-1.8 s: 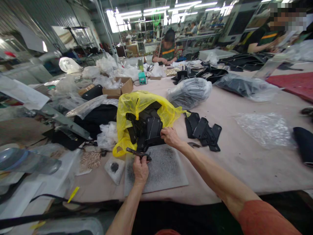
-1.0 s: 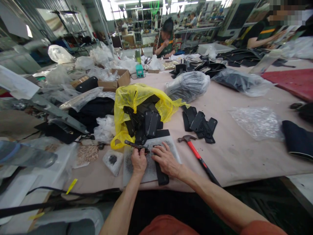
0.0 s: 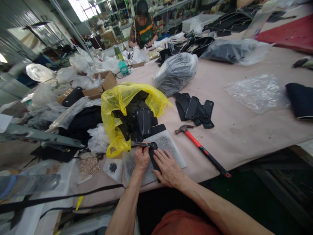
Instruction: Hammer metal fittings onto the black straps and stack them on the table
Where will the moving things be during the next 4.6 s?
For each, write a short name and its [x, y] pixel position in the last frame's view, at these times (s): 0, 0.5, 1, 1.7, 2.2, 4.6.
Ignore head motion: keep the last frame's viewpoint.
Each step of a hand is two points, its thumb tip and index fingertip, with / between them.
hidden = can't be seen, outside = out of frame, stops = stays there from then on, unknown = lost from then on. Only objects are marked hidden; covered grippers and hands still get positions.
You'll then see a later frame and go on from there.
claw hammer with red and black handle: [201, 148] [201, 148] [201, 148] [197, 137] [189, 127] [198, 146]
metal punch tool: [143, 145] [144, 145] [149, 143] [152, 141] [152, 139] [139, 143]
right hand: [154, 171]/[153, 156] [154, 171]/[153, 155] [169, 156]/[167, 148] [191, 131]/[192, 139] [181, 138]/[185, 143] [155, 152]/[153, 144]

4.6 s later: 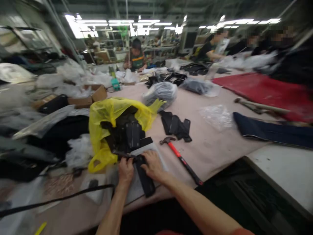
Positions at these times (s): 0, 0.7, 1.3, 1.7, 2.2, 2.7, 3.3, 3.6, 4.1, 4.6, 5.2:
claw hammer with red and black handle: [179, 157] [179, 157] [179, 157] [179, 157] [179, 157] [179, 157] [179, 157] [179, 157] [180, 163] [174, 156] [200, 121]
metal punch tool: [126, 155] [124, 154] [121, 155] [127, 160] [130, 165] [131, 164] [131, 164] [137, 164] [139, 160] stops
black strap piece: [144, 176] [143, 178] [141, 170] [138, 158] [137, 156] stops
left hand: [129, 157]/[131, 157] [130, 157]/[131, 156] [129, 157]/[130, 156] [133, 163]/[135, 161] [136, 167]/[138, 164] [137, 166]/[139, 163] [138, 166]/[140, 163] [140, 166]/[143, 162] [139, 167]/[142, 164] stops
right hand: [142, 165]/[140, 157] [141, 169]/[140, 165] [151, 180]/[140, 167] [142, 178]/[139, 156] [145, 170]/[142, 160] [145, 170]/[143, 159] [146, 170]/[144, 159] [151, 166]/[149, 157] [176, 163]/[178, 164] [173, 156]/[179, 161] [184, 147]/[181, 153]

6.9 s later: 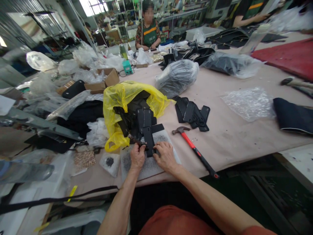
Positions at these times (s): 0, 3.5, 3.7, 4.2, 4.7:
black strap piece: [149, 142] [169, 135] [181, 108] [179, 110] [180, 112]
right hand: [155, 154]/[154, 149] [176, 135]/[177, 138] [186, 111]/[185, 115] [177, 120]/[177, 116] [153, 123]/[157, 122]

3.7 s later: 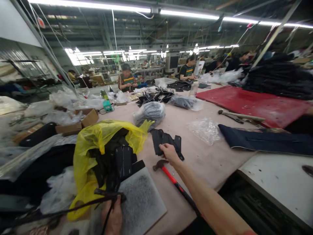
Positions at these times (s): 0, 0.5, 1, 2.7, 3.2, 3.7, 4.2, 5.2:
metal punch tool: [110, 195] [110, 195] [113, 195] outside outside [42, 222] [103, 198] [121, 187]
black strap piece: hidden hidden [132, 164] [135, 198] [135, 202] [135, 206] [134, 204] [134, 215]
left hand: [118, 196]/[117, 195] [117, 197]/[117, 196] [118, 196]/[120, 194] outside outside [59, 219]/[65, 213] [111, 201]/[113, 200] [126, 189]/[128, 186]
right hand: [160, 147]/[160, 150] [154, 155]/[155, 150] [132, 163]/[136, 160] [137, 196]/[140, 196] unknown

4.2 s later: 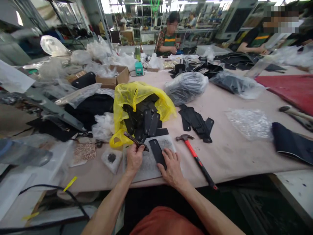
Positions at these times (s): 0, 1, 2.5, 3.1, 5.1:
claw hammer with red and black handle: [196, 157] [196, 157] [196, 157] [196, 158] [193, 150]
metal punch tool: [136, 141] [150, 140] [153, 141] [153, 139] hidden
black strap piece: [158, 155] [165, 158] [174, 155] stops
left hand: [143, 145]/[143, 146] [154, 142]/[155, 141] [156, 144]/[157, 142] [155, 145]/[158, 142] unknown
right hand: [161, 164]/[162, 152] [157, 173]/[158, 151] [157, 172]/[158, 151] [195, 158]/[197, 158] [178, 149]/[180, 140]

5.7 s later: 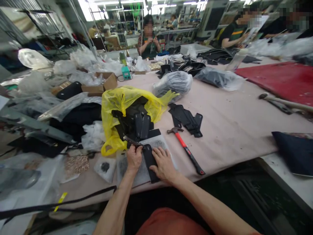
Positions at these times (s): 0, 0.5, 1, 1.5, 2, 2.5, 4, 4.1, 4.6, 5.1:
claw hammer with red and black handle: [185, 148] [185, 148] [185, 148] [185, 148] [185, 148] [185, 148] [205, 120] [211, 129] [186, 152] [194, 146]
metal punch tool: [133, 142] [139, 145] [137, 152] [139, 150] [141, 153] [145, 154] [152, 150] [152, 151] [153, 153] [151, 151]
black strap piece: [151, 163] [150, 160] [150, 153] [150, 147] stops
left hand: [140, 146]/[141, 145] [144, 148]/[145, 147] [145, 155]/[147, 153] [147, 154]/[148, 151] [149, 155]/[151, 152] [151, 155]/[152, 152] [151, 156]/[153, 154] stops
right hand: [151, 166]/[151, 152] [153, 181]/[151, 159] [151, 163]/[151, 149] [153, 161]/[152, 148] [157, 160]/[154, 150] [157, 160]/[154, 149] [199, 132]/[195, 138] [200, 140]/[199, 145] [189, 155]/[197, 160] [194, 152]/[199, 156]

